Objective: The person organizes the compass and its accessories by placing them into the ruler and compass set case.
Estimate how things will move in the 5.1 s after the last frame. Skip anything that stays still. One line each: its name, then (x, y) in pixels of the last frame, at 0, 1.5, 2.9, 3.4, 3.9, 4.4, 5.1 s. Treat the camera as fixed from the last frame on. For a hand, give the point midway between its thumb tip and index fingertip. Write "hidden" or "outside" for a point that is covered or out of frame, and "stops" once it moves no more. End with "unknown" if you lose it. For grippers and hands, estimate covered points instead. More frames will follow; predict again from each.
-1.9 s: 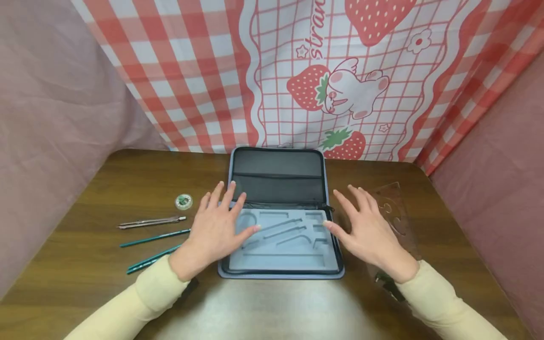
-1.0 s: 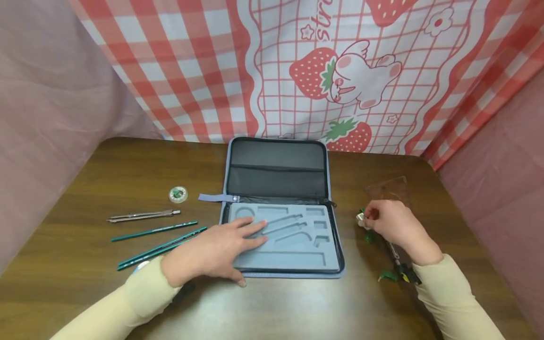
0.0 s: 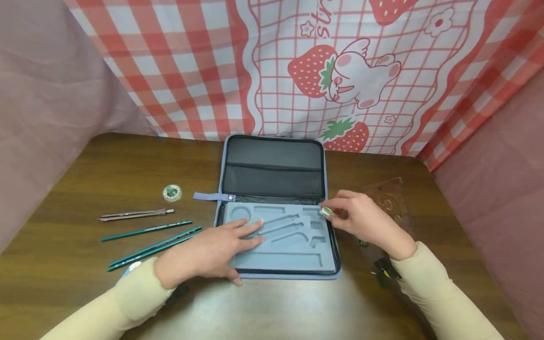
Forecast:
white eraser: (326, 212) (314, 212) stops
green pencil sharpener: (363, 244) (363, 244) (323, 219) (318, 223) stops
right hand: (330, 213) (358, 231) (326, 223) (326, 225) (327, 228) (326, 230) (385, 225)

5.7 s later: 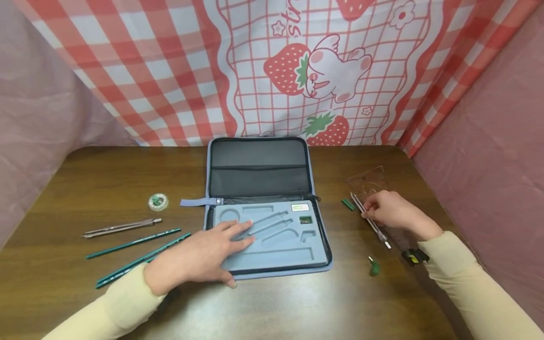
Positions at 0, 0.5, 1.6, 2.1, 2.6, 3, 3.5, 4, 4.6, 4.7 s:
silver metal compass: (370, 220) (355, 206) (272, 238) (252, 238) (257, 234) (261, 232) stops
green rectangular lead case: (348, 204) (348, 204) (348, 204) (348, 204) (348, 204) (348, 204) (344, 202) (319, 210) (282, 213) (279, 208)
left hand: (252, 261) (249, 259) (241, 245) (242, 243) (242, 251) stops
right hand: (367, 214) (355, 210) (279, 237) (259, 235) (268, 225) (335, 190) (347, 203) (322, 213) (286, 213) (282, 209)

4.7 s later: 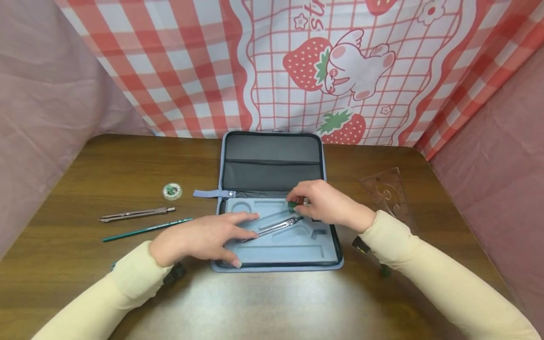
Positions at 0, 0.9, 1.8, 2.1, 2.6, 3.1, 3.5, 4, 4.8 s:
green rectangular lead case: (292, 205) (281, 203) (276, 204) stops
green angled compass attachment: (384, 271) (384, 271) (384, 271) (384, 271) (384, 271) (384, 271) (383, 266) (378, 256) (317, 231)
right hand: (295, 206) (285, 205) (286, 204) (285, 202) (302, 199) (375, 214) (382, 261) (378, 258) (323, 225)

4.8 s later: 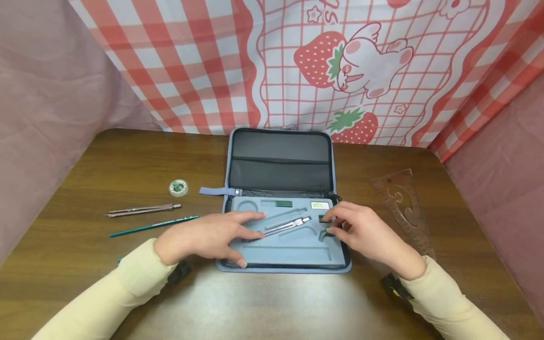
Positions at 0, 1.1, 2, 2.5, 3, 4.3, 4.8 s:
small roll of tape: (178, 188) (178, 188) (178, 188) (178, 187) (180, 183) (248, 210) (248, 213)
left hand: (260, 249) (260, 249) (205, 196) (194, 189) (191, 186) (258, 213) (245, 202)

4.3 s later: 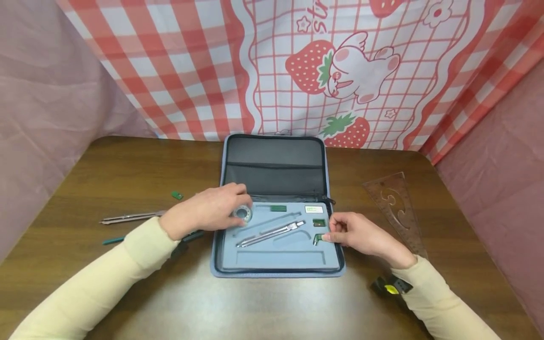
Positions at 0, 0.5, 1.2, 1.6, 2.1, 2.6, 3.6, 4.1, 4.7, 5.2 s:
small green accessory piece: (177, 195) (177, 195) (177, 195) (194, 195) (259, 206) stops
left hand: (252, 217) (239, 206) (185, 196) (202, 196) (264, 206) (274, 209) (270, 209) (266, 210) (192, 201) (146, 220)

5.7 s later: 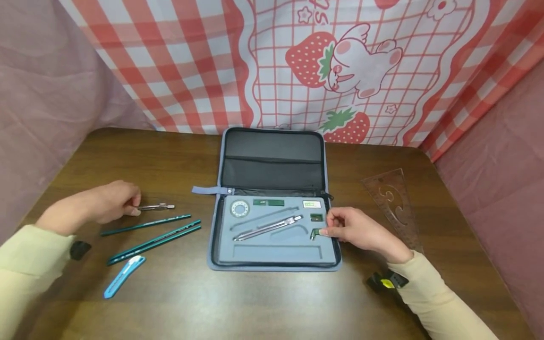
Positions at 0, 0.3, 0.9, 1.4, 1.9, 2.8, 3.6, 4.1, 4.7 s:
silver metal compass: (144, 208) (150, 207) (237, 208) (272, 210) (273, 215) (266, 219) stops
teal pencil: (146, 225) (146, 225) (146, 225) (146, 225) (146, 225) (146, 225) (146, 225) (146, 225) (163, 218)
left hand: (145, 210) (152, 207) (236, 208) (273, 211) (274, 217) (269, 213) (255, 212) (186, 210) (172, 219)

